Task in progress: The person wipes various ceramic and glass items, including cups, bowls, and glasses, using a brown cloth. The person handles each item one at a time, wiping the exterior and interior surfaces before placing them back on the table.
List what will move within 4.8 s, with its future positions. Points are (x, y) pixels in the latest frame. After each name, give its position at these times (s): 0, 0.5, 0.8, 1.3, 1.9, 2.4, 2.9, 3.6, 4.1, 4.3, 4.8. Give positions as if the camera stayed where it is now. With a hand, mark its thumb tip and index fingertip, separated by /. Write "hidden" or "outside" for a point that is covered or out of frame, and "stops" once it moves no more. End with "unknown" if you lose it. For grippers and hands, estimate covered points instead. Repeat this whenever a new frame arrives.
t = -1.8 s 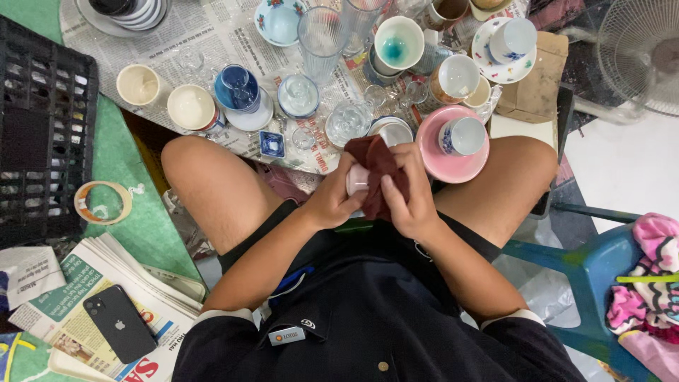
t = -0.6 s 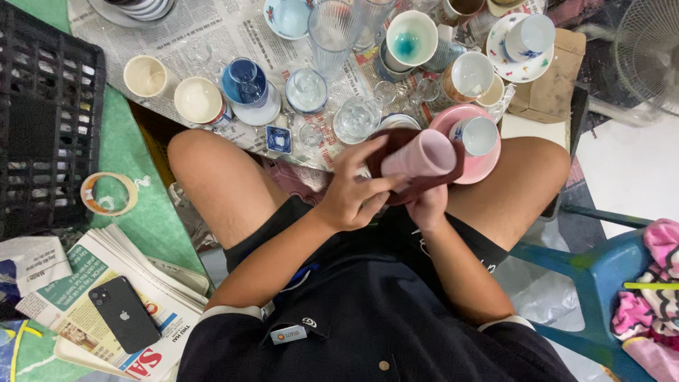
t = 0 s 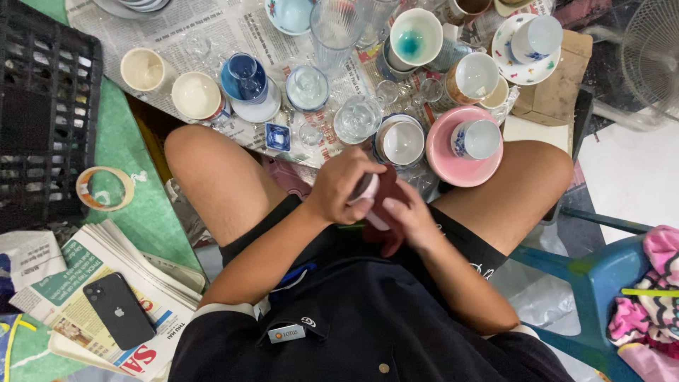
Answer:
pink ceramic cup: (371, 201) (358, 186) (360, 187) (364, 189) (367, 191) (366, 183) (364, 175) (390, 199) (353, 163) (352, 168) (361, 180)
brown cloth: (390, 210) (381, 186) (357, 188) (366, 177) (381, 213) (363, 164) (398, 170) (405, 190) (398, 199) (404, 196) (398, 177)
left hand: (376, 201)/(379, 169) (346, 176)/(366, 156) (367, 168)/(385, 161) (355, 181)/(361, 161) (371, 208)/(368, 167) (339, 146)/(361, 154) (359, 169)/(361, 153) (412, 220)/(394, 173) (342, 177)/(373, 149) (332, 174)/(362, 145) (353, 160)/(375, 159)
right hand: (390, 204)/(378, 183) (352, 214)/(375, 161) (373, 227)/(360, 199) (360, 205)/(370, 166) (391, 166)/(366, 169) (350, 194)/(363, 157) (381, 185)/(378, 159) (412, 174)/(386, 170) (428, 166)/(406, 160) (441, 172)/(418, 159) (389, 204)/(386, 172)

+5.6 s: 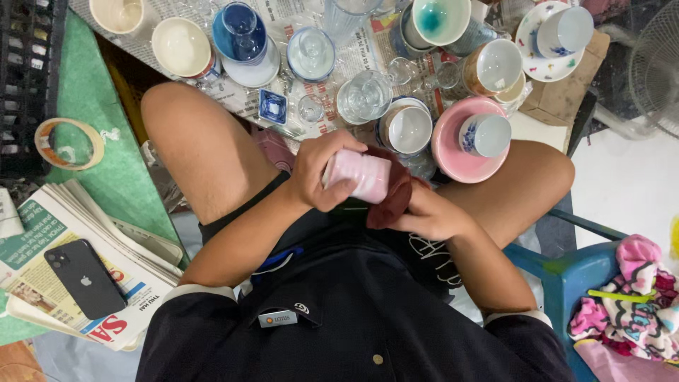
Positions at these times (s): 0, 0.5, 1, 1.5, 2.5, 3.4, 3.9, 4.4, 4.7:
pink ceramic cup: (359, 175) (385, 166) (387, 164) (383, 137) (396, 153) (379, 157) (369, 160) hidden hidden
brown cloth: (395, 191) (417, 183) (421, 170) (454, 179) (401, 178) (391, 166) (483, 199) (360, 166) (368, 162)
left hand: (358, 183)/(360, 151) (348, 165)/(375, 145) (382, 183)/(388, 139) (370, 170)/(366, 118) (383, 205)/(390, 149) (385, 194)/(399, 136) (354, 138)/(379, 126) (365, 155)/(382, 138) (362, 148)/(381, 144)
right hand: (388, 225)/(374, 218) (395, 226)/(384, 203) (416, 213)/(402, 192) (427, 185)/(422, 128) (383, 200)/(403, 154) (373, 195)/(382, 160) (386, 237)/(383, 183) (374, 229)/(365, 191) (362, 216)/(367, 171)

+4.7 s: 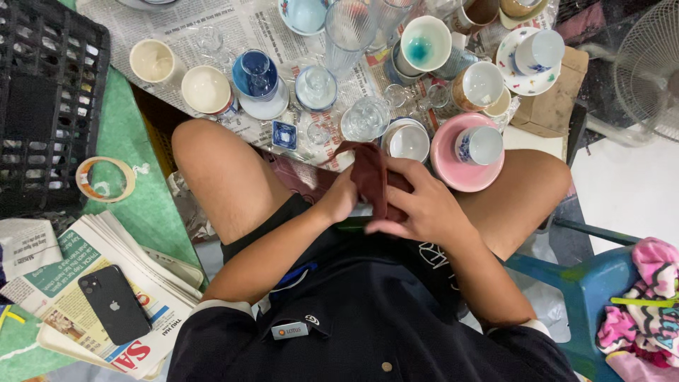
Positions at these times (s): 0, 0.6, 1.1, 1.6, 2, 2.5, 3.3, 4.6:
pink ceramic cup: hidden hidden hidden (380, 185) (378, 197) hidden hidden (366, 163)
brown cloth: (371, 178) (363, 192) (379, 184) (390, 195) (399, 193) (350, 181) (373, 172) (415, 183)
left hand: (365, 169)/(383, 165) (379, 191)/(389, 164) (381, 187)/(386, 158) (390, 192)/(385, 163) (388, 212)/(389, 184) (364, 163)/(379, 155) (363, 163)/(366, 145) (375, 170)/(354, 136)
right hand: (370, 229)/(371, 186) (383, 220)/(370, 191) (381, 193)/(392, 177) (405, 169)/(393, 158) (408, 173)/(387, 166) (357, 214)/(354, 190) (385, 176)/(389, 161) (447, 156)/(438, 152)

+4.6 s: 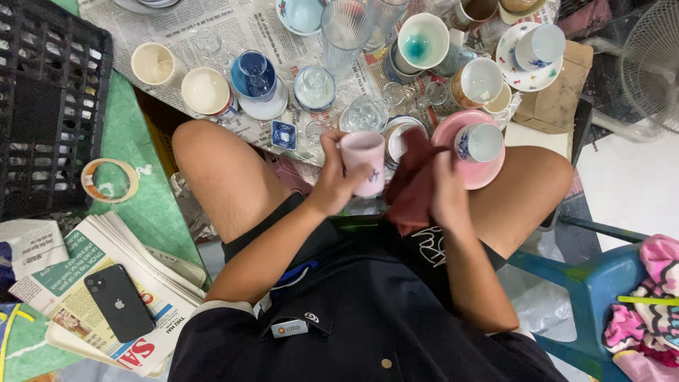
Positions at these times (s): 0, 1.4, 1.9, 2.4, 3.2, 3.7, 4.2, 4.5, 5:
pink ceramic cup: (363, 163) (381, 195) (382, 174) (353, 148) (395, 199) (377, 193) (364, 181) (358, 175) (374, 177)
brown cloth: (414, 183) (414, 193) (415, 186) (449, 162) (419, 196) (397, 198) (365, 178) (380, 195) (400, 182)
left hand: (371, 170)/(351, 137) (389, 218)/(390, 172) (375, 173)/(380, 161) (344, 170)/(337, 134) (400, 216)/(407, 183) (393, 203)/(390, 167) (348, 143)/(374, 155) (349, 151)/(371, 158) (372, 188)/(364, 154)
right hand: (446, 154)/(437, 151) (405, 215)/(401, 178) (407, 216)/(390, 197) (495, 171)/(480, 137) (374, 243)/(387, 162) (379, 225)/(381, 197) (367, 208)/(356, 166) (362, 214)/(366, 175) (394, 184)/(395, 167)

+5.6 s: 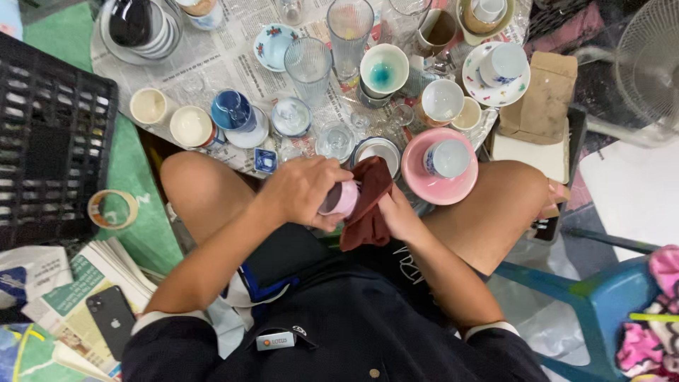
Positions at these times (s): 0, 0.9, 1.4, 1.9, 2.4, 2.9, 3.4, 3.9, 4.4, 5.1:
pink ceramic cup: (338, 198) outside outside outside stops
brown cloth: (367, 204) (362, 225) (354, 231) (358, 236) (358, 230) (349, 211) (376, 235) (365, 198) (338, 173) (356, 226)
light blue floral bowl: (277, 48) (277, 48) (277, 48) (277, 48) (272, 38) (258, 79) (353, 188) (318, 155) (331, 188) (334, 189)
left hand: (344, 217)/(344, 174) outside outside (262, 14)/(252, 4) (258, 32)/(250, 25) (232, 69)/(222, 58) (350, 223)/(348, 158) (275, 144)/(318, 129) (313, 164)/(341, 166) (316, 187)/(332, 159)
right hand: (375, 185)/(363, 176) (348, 196)/(343, 189) (355, 215)/(351, 211) (356, 221)/(351, 217) (356, 226)/(351, 223) (315, 204)/(306, 197) (376, 192)/(367, 185) (376, 187)/(362, 181) (334, 206)/(319, 178) (337, 196)/(336, 191)

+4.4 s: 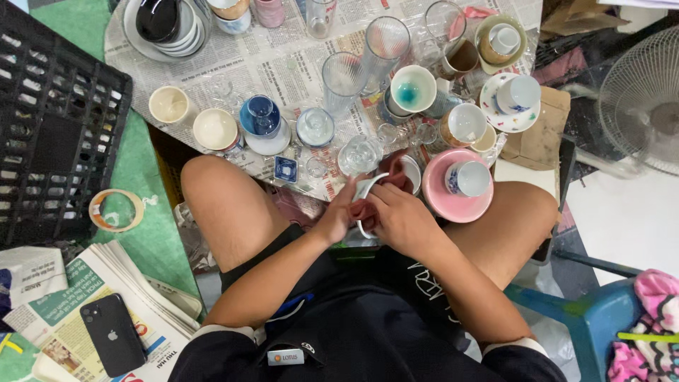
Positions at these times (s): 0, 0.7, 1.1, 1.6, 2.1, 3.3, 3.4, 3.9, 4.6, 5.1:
brown cloth: (382, 191) (392, 243) (390, 262) (400, 218) (388, 174) (387, 263) (380, 264) (390, 194) (381, 171) (401, 191)
light blue floral bowl: (368, 204) (382, 207) (372, 225) (374, 213) (368, 191) (371, 223) (371, 224) (361, 201) (365, 192) (374, 201)
left hand: (353, 180)/(381, 184) (372, 206)/(379, 178) (355, 240)/(376, 195) (354, 219)/(376, 179) (355, 168)/(378, 175) (350, 233)/(370, 193) (346, 233)/(370, 193) (331, 193)/(366, 175) (357, 177)/(376, 178) (354, 198)/(372, 173)
right hand: (375, 223)/(364, 195) (376, 213)/(373, 208) (380, 222)/(372, 210) (374, 213)/(370, 209) (374, 204)/(368, 194) (386, 212)/(377, 202) (378, 218)/(380, 204) (364, 216)/(367, 211) (379, 217)/(366, 198) (369, 208)/(367, 197)

